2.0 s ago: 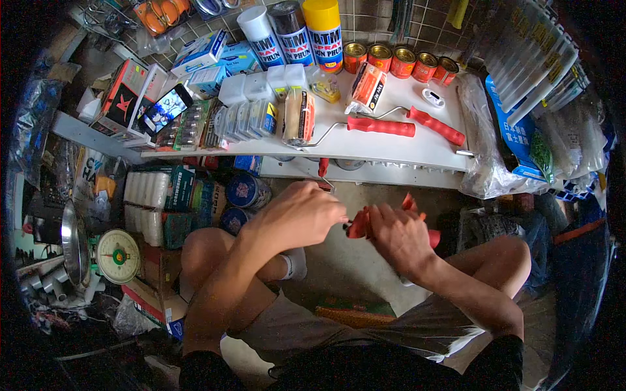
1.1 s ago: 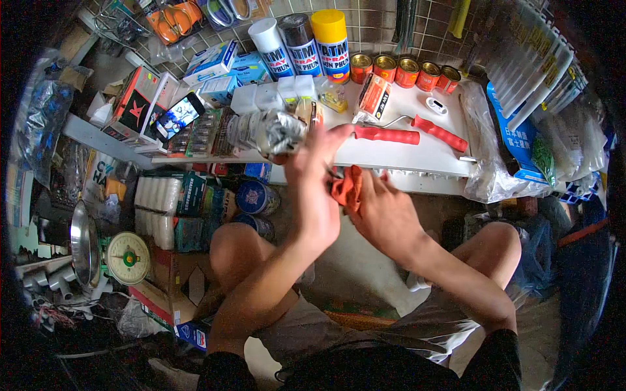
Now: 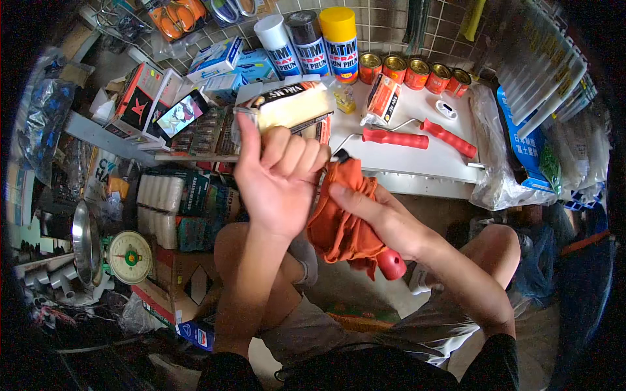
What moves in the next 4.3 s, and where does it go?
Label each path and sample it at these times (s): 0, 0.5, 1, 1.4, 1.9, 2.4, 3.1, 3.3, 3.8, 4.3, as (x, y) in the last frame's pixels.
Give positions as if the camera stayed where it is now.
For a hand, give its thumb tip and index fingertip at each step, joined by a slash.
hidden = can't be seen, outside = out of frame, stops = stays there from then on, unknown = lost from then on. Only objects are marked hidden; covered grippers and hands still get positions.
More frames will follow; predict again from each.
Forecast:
orange cloth: (342, 223) (319, 227) (336, 209) (366, 236) (336, 224) (341, 244) (345, 220) (345, 239) (338, 236) (342, 247)
paint roller with red handle: (318, 176) (289, 168) (312, 168) (325, 182) (318, 178) (309, 179) (316, 171) (310, 179) (304, 181) (311, 188)
left hand: (235, 114)/(262, 168) (210, 112)/(232, 154) (220, 123)/(260, 168) (230, 113)/(255, 167) (221, 122)/(257, 179) (221, 116)/(238, 169) (264, 124)/(287, 138) (283, 125)/(302, 140) (295, 124)/(336, 127) (308, 130)/(341, 136)
right hand: (337, 187)/(322, 198) (307, 227)/(297, 225) (324, 221)/(330, 197) (364, 209)/(331, 209) (333, 193)/(325, 212) (336, 218)/(314, 219) (335, 198)/(337, 203) (341, 186)/(316, 209) (325, 204)/(313, 219) (331, 219)/(322, 227)

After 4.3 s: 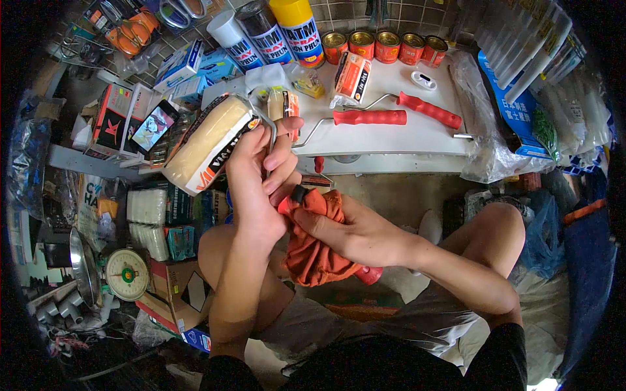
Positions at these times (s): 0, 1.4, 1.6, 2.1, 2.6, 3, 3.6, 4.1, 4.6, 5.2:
orange cloth: (317, 244) (313, 203) (329, 255) (329, 215) (328, 243) (328, 245) (350, 270) (316, 197) (363, 245) (348, 209)
paint roller with red handle: (274, 186) (283, 175) (273, 184) (261, 181) (297, 183) (297, 187) (265, 188) (292, 181) (249, 178) (271, 169)
left hand: (263, 124)/(301, 125) (265, 123)/(285, 135) (237, 117)/(270, 134) (198, 122)/(242, 145) (256, 136)/(300, 172) (247, 133)/(291, 167) (184, 127)/(232, 148) (255, 115)/(282, 147) (159, 149)/(205, 161) (193, 127)/(240, 135)
right hand: (298, 217)/(294, 224) (328, 217)/(337, 195) (294, 223)/(293, 228) (305, 232)/(315, 214) (320, 191)/(305, 201) (300, 222)/(296, 224) (314, 249)/(294, 263) (319, 217)/(329, 190) (328, 250)/(313, 246) (347, 233)/(361, 195)

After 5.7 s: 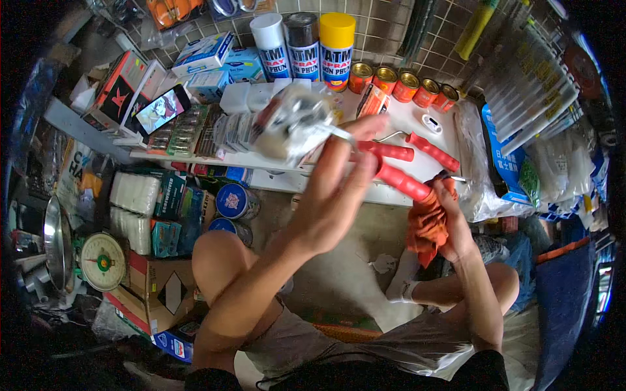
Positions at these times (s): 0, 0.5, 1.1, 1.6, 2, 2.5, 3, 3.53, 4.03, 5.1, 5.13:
orange cloth: (428, 225) (400, 156) (373, 138) (376, 146) (384, 203) (389, 299) (362, 298) (386, 224) (374, 223) (331, 254) (333, 247)
paint roller with red handle: (357, 152) (326, 107) (306, 103) stops
paint roller with red handle: (312, 189) (312, 189) (312, 189) (312, 189) (312, 189) (308, 186) (308, 222) (323, 236) (353, 192) (340, 229) (341, 224)
left hand: (378, 158)/(373, 111) (360, 263)/(369, 249) (359, 251)/(367, 237) (336, 191)/(339, 172) (316, 222)/(318, 207) (316, 179)/(309, 172) (301, 227)/(303, 221) (220, 158)/(235, 193) (272, 90)/(277, 124) (359, 134)/(358, 147) (359, 137)/(354, 142)
right hand: (441, 182)/(420, 189) (409, 129)/(398, 133) (367, 125)/(384, 128) (370, 137)/(384, 134) (387, 207)/(395, 204) (362, 317)/(365, 315) (368, 304)/(366, 298) (390, 236)/(373, 199) (363, 271)/(356, 246) (325, 278)/(311, 258) (328, 269)/(316, 248)

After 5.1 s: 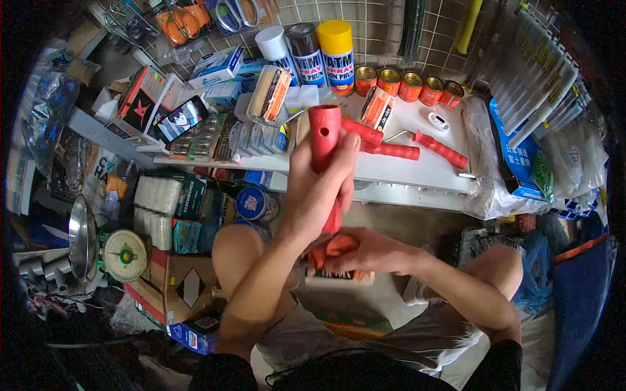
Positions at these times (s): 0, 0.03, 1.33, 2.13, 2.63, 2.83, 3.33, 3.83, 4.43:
orange cloth: (335, 249) (337, 242) (386, 193) (371, 195) (386, 183) (393, 178) (380, 178) (382, 191) (369, 207)
paint roller with red handle: (332, 220) (334, 216) (382, 145) (385, 237) (359, 247) (372, 187) (345, 206) (349, 216) (320, 202)
left hand: (348, 133)/(351, 146) (349, 137)/(348, 141) (374, 159)/(371, 151) (327, 142)/(347, 155) (348, 145)/(365, 155) (357, 155)/(369, 171) (340, 154)/(356, 167) (349, 167)/(359, 181) (308, 144)/(329, 164)
right hand: (326, 270)/(317, 253) (331, 263)/(323, 244) (374, 167)/(360, 172) (359, 209)/(363, 165) (370, 188)/(385, 162) (380, 174)/(396, 162) (381, 184)/(391, 149) (389, 161)/(368, 173) (375, 182)/(362, 187)

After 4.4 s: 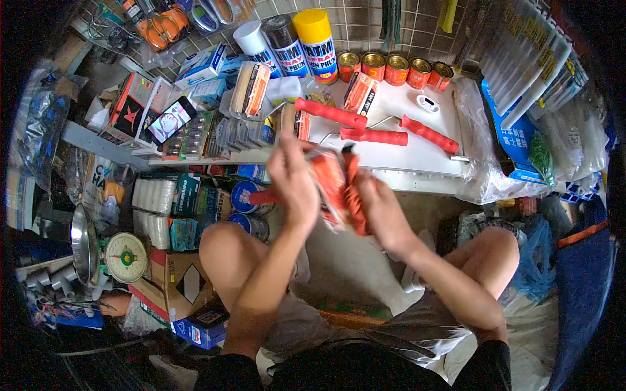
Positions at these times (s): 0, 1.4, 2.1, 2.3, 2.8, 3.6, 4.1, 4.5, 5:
orange cloth: (355, 195) (349, 202) (365, 164) (361, 169) (353, 194) (367, 182) (371, 206) (397, 202) (380, 184)
paint roller with red handle: (305, 193) (309, 191) (329, 199) (323, 196) (321, 174) (322, 197) (316, 198) (342, 215) (318, 192)
left hand: (288, 136)/(312, 154) (301, 135)/(322, 156) (318, 142)/(336, 165) (308, 135)/(330, 159) (293, 138)/(309, 141) (314, 141)/(325, 160) (332, 151)/(327, 157) (366, 178)/(365, 177) (331, 140)/(325, 145)
right hand: (360, 170)/(348, 176) (333, 194)/(351, 161) (363, 157)/(355, 167) (359, 166)/(344, 185) (339, 203)/(359, 176) (337, 185)/(356, 159) (367, 156)/(343, 177) (395, 139)/(357, 143) (360, 174)/(365, 179)

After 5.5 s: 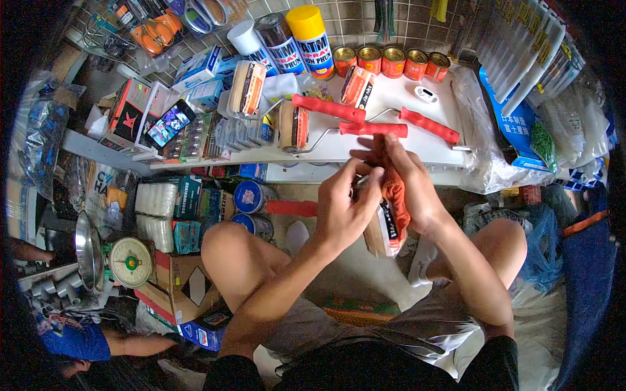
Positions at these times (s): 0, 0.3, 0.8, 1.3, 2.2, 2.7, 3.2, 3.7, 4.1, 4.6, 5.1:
orange cloth: (394, 195) (354, 211) (355, 201) (370, 182) (377, 199) (348, 181) (362, 187) (373, 204) (375, 177) (376, 204) (364, 185)
paint roller with red handle: (347, 209) (313, 186) (316, 191) (359, 182) (348, 184) (325, 199) (346, 210) (355, 221) (364, 209) (365, 222) (368, 208)
left hand: (377, 170)/(369, 174) (289, 137)/(304, 148) (318, 159)/(331, 140) (337, 191)/(322, 149) (329, 178)/(360, 148) (294, 151)/(297, 110) (317, 167)/(329, 125) (332, 175)/(343, 145) (332, 179)/(334, 135) (342, 191)/(351, 153) (337, 180)/(336, 138)
right hand: (389, 136)/(359, 148) (353, 182)/(350, 210) (343, 186)/(334, 199) (359, 181)/(381, 161) (388, 143)/(355, 150) (338, 179)/(345, 172) (356, 156)/(358, 153) (365, 154)/(354, 165) (363, 156)/(361, 162) (382, 151)/(379, 152) (369, 155)/(373, 147)

